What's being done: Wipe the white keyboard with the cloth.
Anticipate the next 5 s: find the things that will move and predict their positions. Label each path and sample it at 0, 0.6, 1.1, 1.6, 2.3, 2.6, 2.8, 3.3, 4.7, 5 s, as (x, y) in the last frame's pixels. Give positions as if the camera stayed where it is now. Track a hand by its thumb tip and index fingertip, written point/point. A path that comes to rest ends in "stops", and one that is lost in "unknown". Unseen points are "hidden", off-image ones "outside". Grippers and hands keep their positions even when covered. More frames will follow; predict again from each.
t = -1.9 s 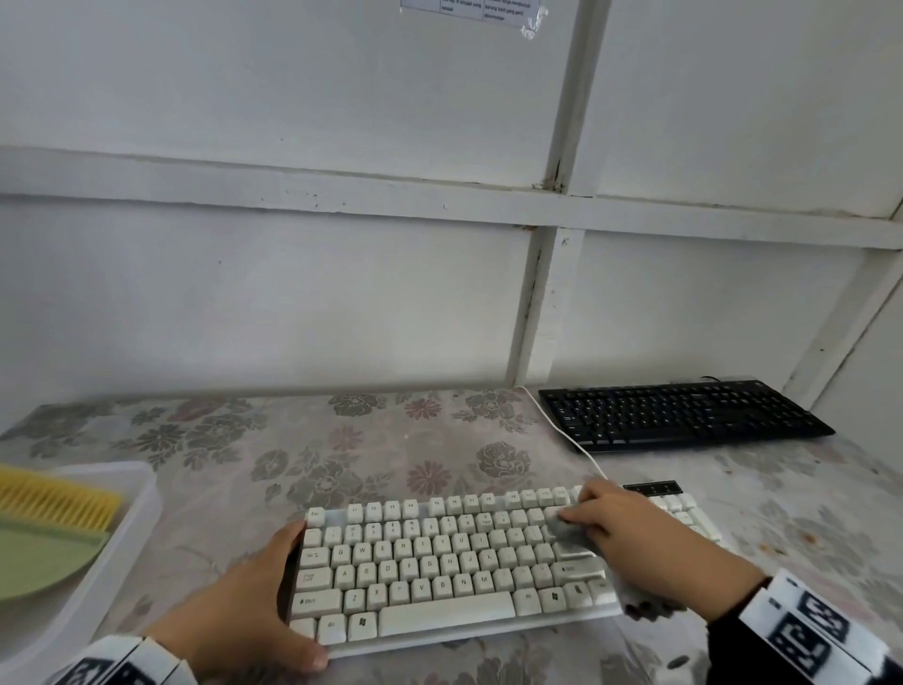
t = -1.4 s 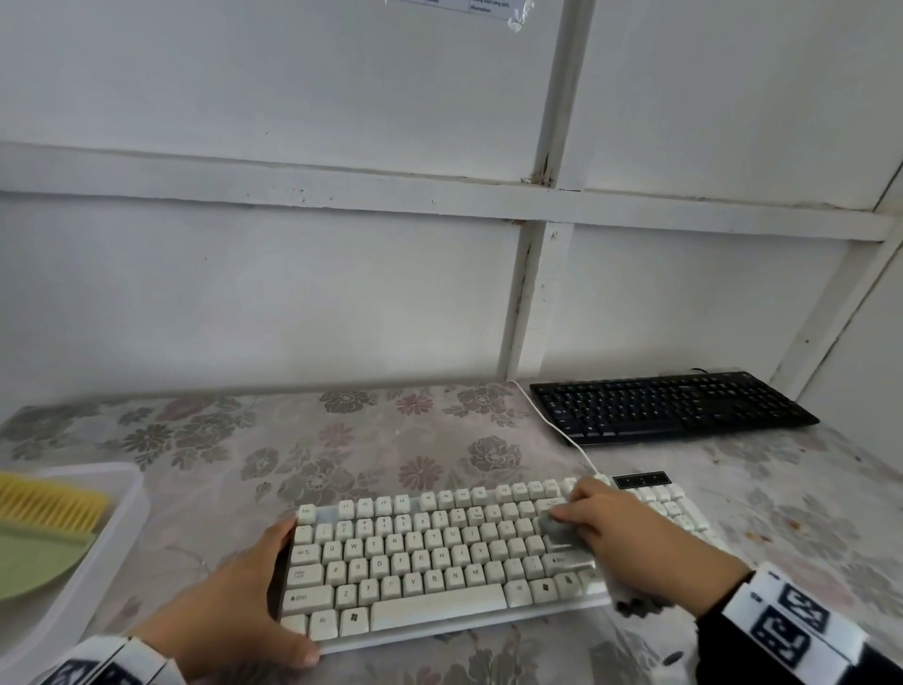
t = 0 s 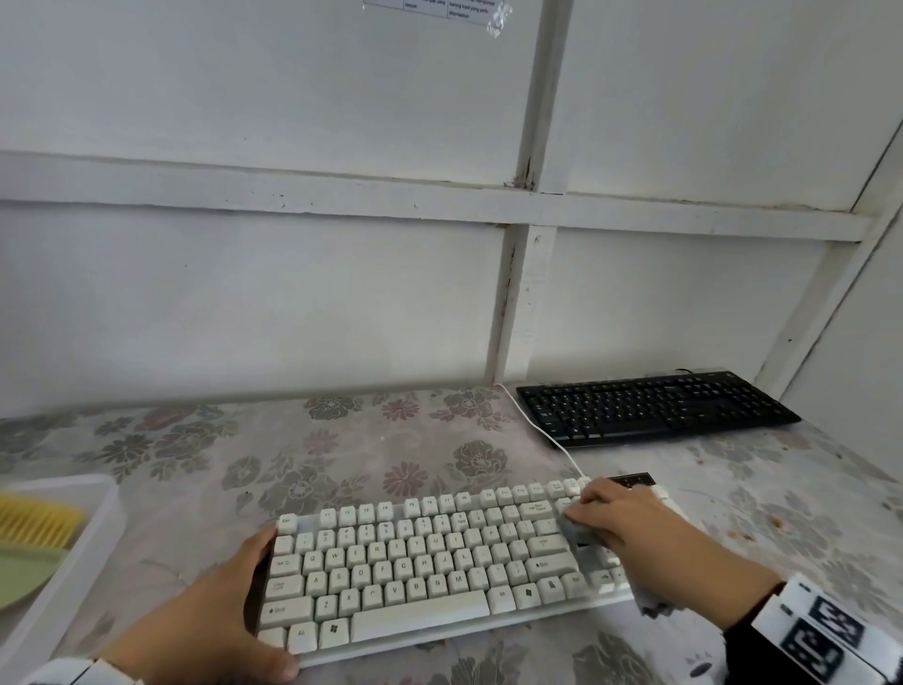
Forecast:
grey cloth: (581, 530) (647, 520) (639, 518) (667, 504) (406, 540) (269, 602) (315, 596) (412, 571) (395, 577) (414, 558)
right hand: (590, 523)/(558, 528) (643, 507)/(624, 521) (634, 507)/(614, 511) (659, 491)/(637, 494) (399, 529)/(376, 520) (293, 616)/(271, 608) (347, 583)/(315, 589) (424, 557)/(395, 581) (431, 570)/(403, 592) (434, 554)/(404, 566)

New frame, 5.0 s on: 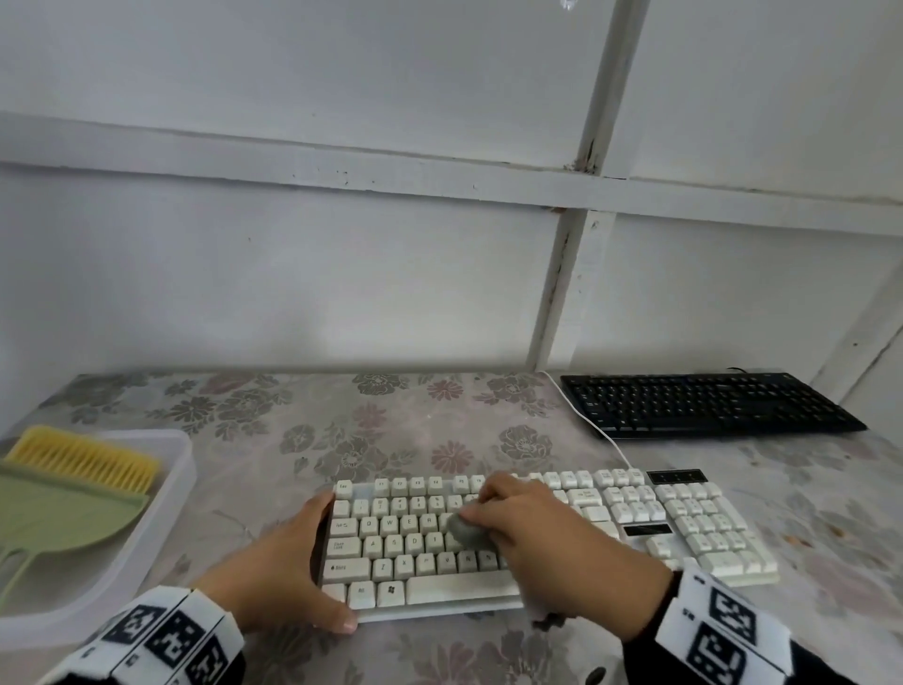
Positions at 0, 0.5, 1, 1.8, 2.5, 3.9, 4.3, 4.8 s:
grey cloth: (467, 531) (539, 556) (574, 522) (568, 546) (621, 543) (664, 538) (694, 513) (767, 521)
left hand: (367, 620)/(350, 482) (368, 628)/(351, 479) (369, 622)/(348, 481) (367, 630)/(352, 482) (369, 623)/(355, 480) (376, 641)/(358, 477) (369, 629)/(354, 477) (373, 628)/(354, 477)
right hand: (487, 530)/(457, 538) (556, 550)/(517, 542) (550, 514)/(540, 520) (565, 531)/(564, 550) (616, 538)/(602, 546) (659, 526)/(638, 532) (687, 509)/(665, 504) (759, 513)/(728, 510)

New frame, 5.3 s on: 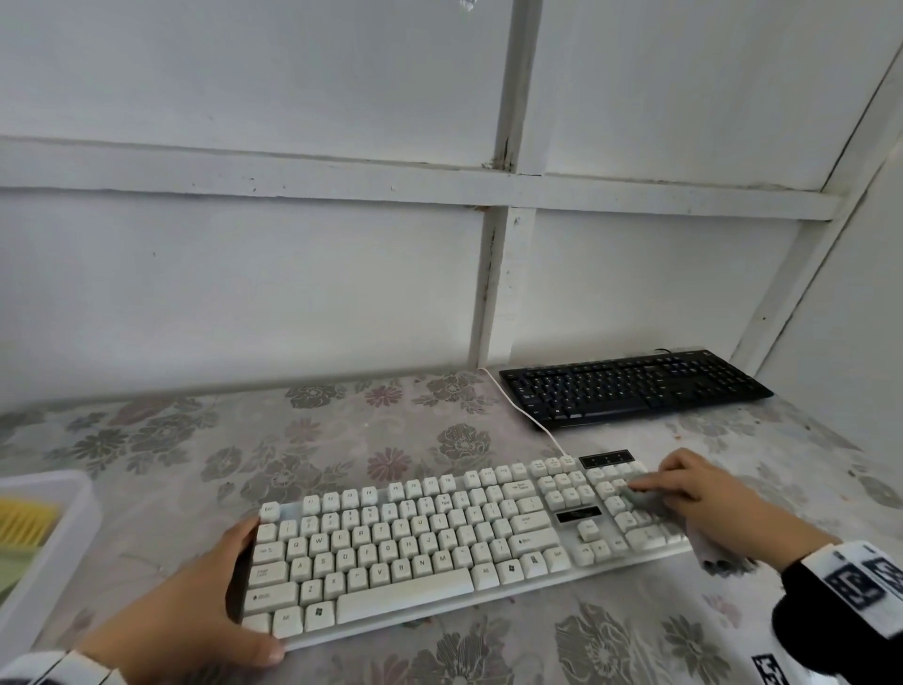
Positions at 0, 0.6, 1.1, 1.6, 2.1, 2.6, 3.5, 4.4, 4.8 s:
grey cloth: (649, 500) (671, 493) (262, 589) (364, 577) (245, 606) (398, 576) (407, 561) (437, 564) (513, 534)
left hand: (287, 664)/(280, 503) (293, 658)/(281, 502) (285, 671)/(278, 503) (286, 645)/(275, 499) (277, 667)/(280, 505) (286, 657)/(275, 501) (292, 652)/(276, 502) (288, 666)/(277, 503) (286, 674)/(279, 508)
right hand: (656, 491)/(626, 489) (670, 485)/(637, 483) (280, 570)/(251, 574) (352, 574)/(350, 579) (252, 589)/(237, 595) (373, 571)/(384, 577) (414, 543)/(390, 550) (436, 551)/(417, 547) (499, 525)/(484, 518)

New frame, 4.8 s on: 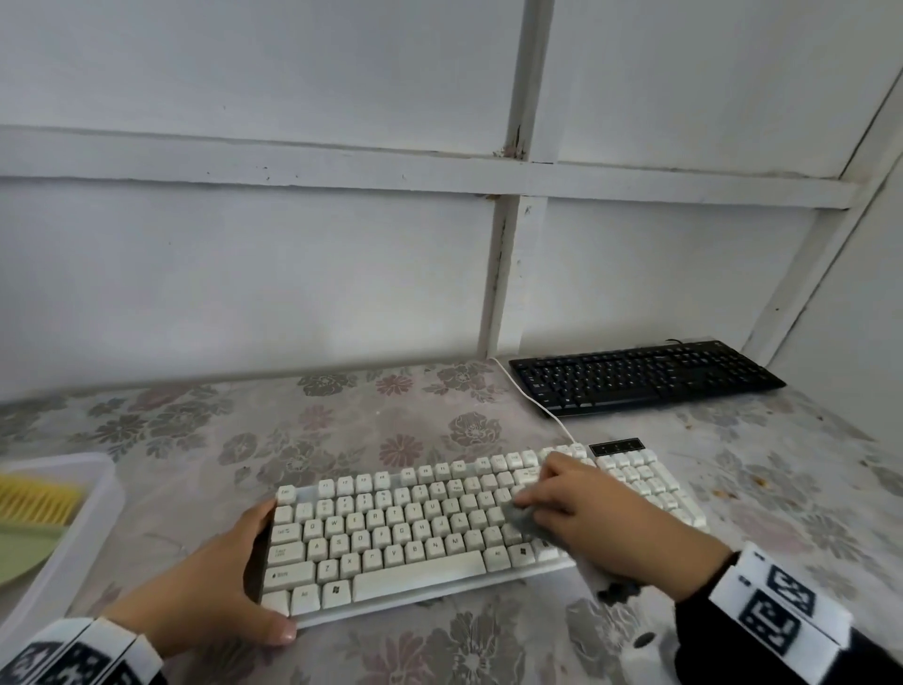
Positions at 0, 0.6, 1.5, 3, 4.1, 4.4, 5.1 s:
grey cloth: (525, 518) (598, 534) (591, 527) (640, 548) (678, 548) (697, 532) (718, 546)
left hand: (306, 647)/(295, 491) (304, 657)/(295, 489) (299, 662)/(297, 492) (297, 661)/(295, 492) (299, 662)/(300, 491) (295, 666)/(302, 488) (299, 660)/(301, 487)
right hand: (511, 509)/(496, 502) (577, 517)/(560, 518) (596, 511)/(566, 521) (590, 503)/(585, 521) (633, 518)/(620, 526) (647, 497)/(629, 501) (650, 511)/(643, 520)

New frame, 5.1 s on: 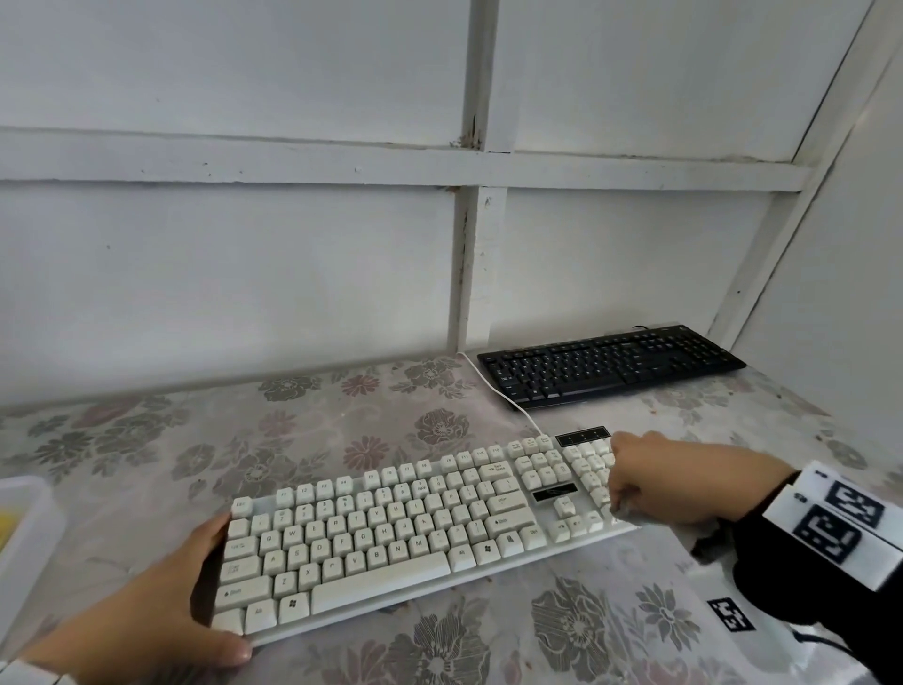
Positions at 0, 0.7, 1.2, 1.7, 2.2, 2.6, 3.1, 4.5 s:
grey cloth: (677, 530) (693, 520) (716, 529) (413, 561) (243, 638) (343, 594) (232, 629) (527, 550)
left hand: (245, 683)/(256, 498) (243, 677)/(251, 502) (247, 675)/(254, 499) (259, 666)/(250, 499) (230, 669)/(243, 500) stops
right hand: (612, 499)/(606, 509) (640, 467)/(618, 466) (682, 487)/(681, 514) (382, 548)/(358, 534) (249, 614)/(203, 620) (322, 587)/(333, 599) (244, 606)/(206, 608) (526, 549)/(494, 538)

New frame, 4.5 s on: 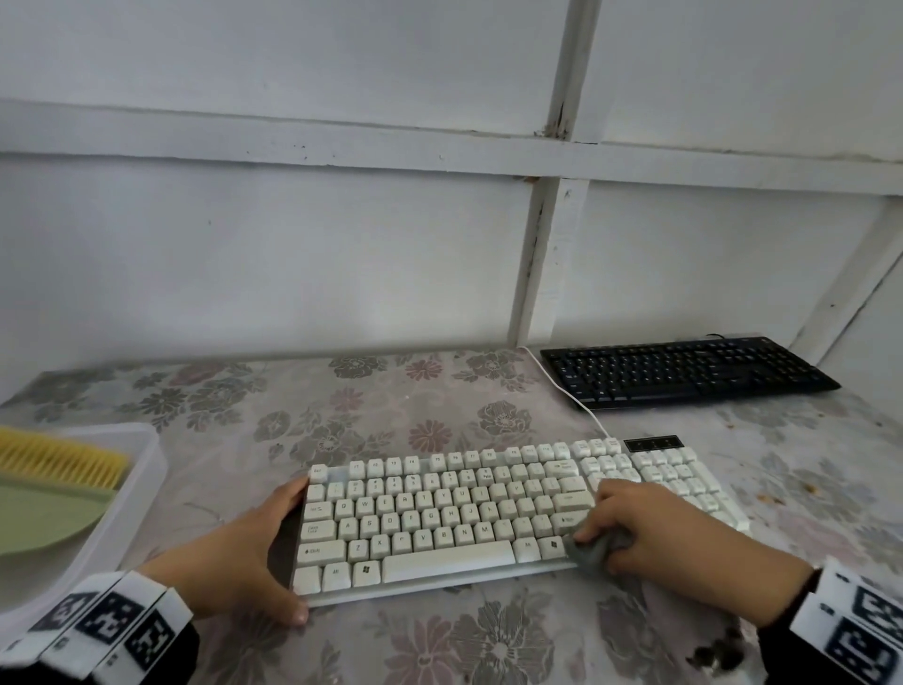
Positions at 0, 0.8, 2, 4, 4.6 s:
grey cloth: (595, 551) (644, 561) (740, 571) (752, 479) (753, 520)
left hand: (315, 622)/(319, 469) (313, 630)/(319, 470) (294, 629)/(321, 479) (322, 628)/(329, 469) (332, 629)/(331, 475)
right hand: (595, 550)/(561, 535) (623, 559)/(598, 555) (675, 528)/(640, 504) (728, 450)/(704, 424) (732, 489)/(724, 486)

